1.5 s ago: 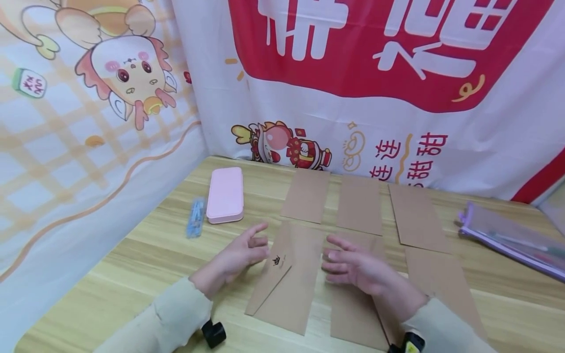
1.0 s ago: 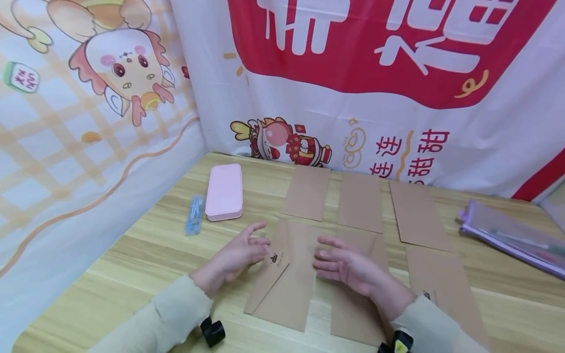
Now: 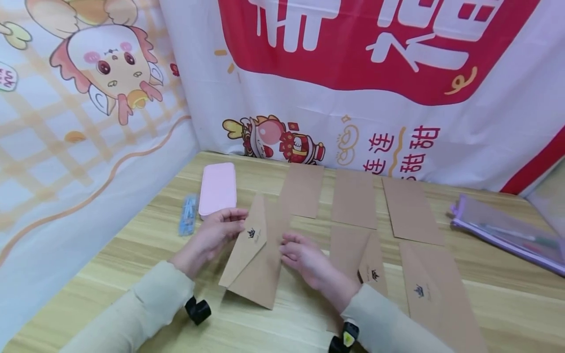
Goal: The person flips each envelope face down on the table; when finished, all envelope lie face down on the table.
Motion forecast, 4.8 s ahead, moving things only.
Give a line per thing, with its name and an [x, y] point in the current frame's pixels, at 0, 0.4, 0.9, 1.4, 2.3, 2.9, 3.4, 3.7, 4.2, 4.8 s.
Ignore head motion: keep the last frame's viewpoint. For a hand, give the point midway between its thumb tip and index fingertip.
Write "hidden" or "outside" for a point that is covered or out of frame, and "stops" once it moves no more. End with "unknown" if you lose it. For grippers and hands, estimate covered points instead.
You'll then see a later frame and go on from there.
brown paper envelope: [259, 250] [261, 248] [271, 245] [272, 248] [283, 246] [278, 230] [277, 237] [277, 248] [278, 259] [279, 263]
left hand: [242, 220] [256, 211] [271, 213] [269, 213] [278, 211] [240, 212] [252, 231] [253, 242] [254, 255] [255, 259]
right hand: [278, 242] [273, 241] [280, 233] [263, 227] [281, 226] [301, 226] [300, 238] [299, 251] [298, 260] [300, 265]

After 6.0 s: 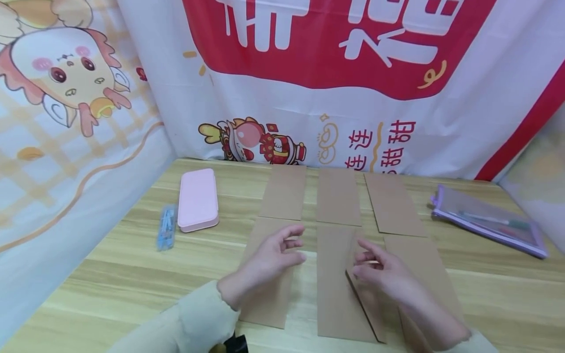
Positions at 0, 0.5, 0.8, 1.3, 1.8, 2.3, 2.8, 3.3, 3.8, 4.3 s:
brown paper envelope: [346, 279] [346, 279] [346, 279] [346, 279] [333, 279] [310, 276] [296, 275] [315, 278] [322, 278] [320, 278]
left hand: [301, 241] [313, 257] [315, 263] [315, 260] [303, 253] [285, 248] [278, 243] [310, 237] [319, 236] [318, 237]
right hand: [351, 253] [369, 265] [369, 267] [367, 264] [355, 261] [330, 262] [313, 262] [316, 264] [328, 249] [313, 250]

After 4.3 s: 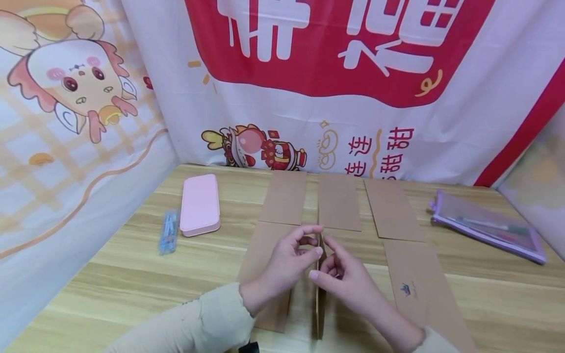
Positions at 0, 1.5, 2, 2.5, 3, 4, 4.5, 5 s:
brown paper envelope: [320, 278] [342, 258] [343, 250] [344, 246] [340, 254] [340, 285] stops
left hand: [318, 239] [342, 238] [299, 229] [306, 239] [304, 241] [309, 272] [308, 266] [334, 255]
right hand: [313, 252] [352, 247] [366, 245] [370, 246] [364, 252] [360, 286] [360, 280] [385, 256]

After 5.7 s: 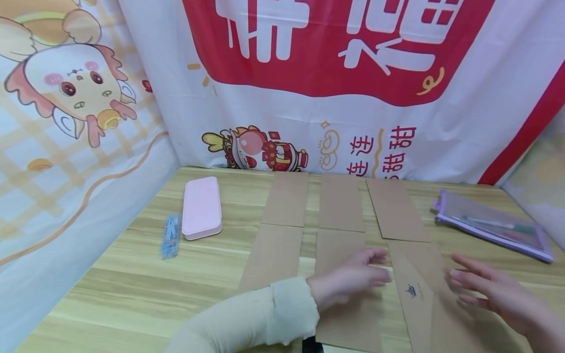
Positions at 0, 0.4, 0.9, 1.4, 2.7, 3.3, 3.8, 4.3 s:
brown paper envelope: [430, 296] [430, 296] [430, 296] [425, 296] [397, 294] [413, 291] [419, 293] [421, 293]
left hand: [384, 264] [393, 270] [395, 272] [387, 267] [378, 252] [403, 250] [410, 249] [404, 249]
right hand: [444, 263] [450, 268] [451, 271] [446, 271] [396, 267] unknown

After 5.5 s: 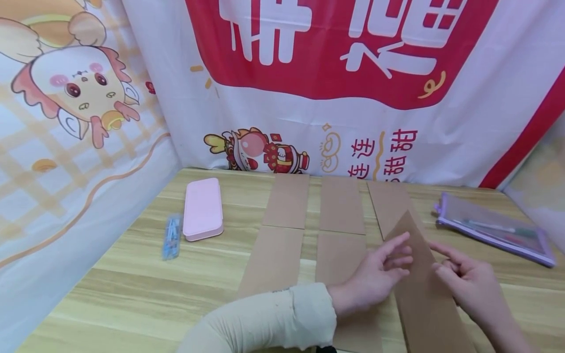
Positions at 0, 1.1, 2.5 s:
brown paper envelope: [427, 289] [433, 267] hidden
left hand: [402, 251] [383, 245] unknown
right hand: [425, 254] [451, 243] unknown

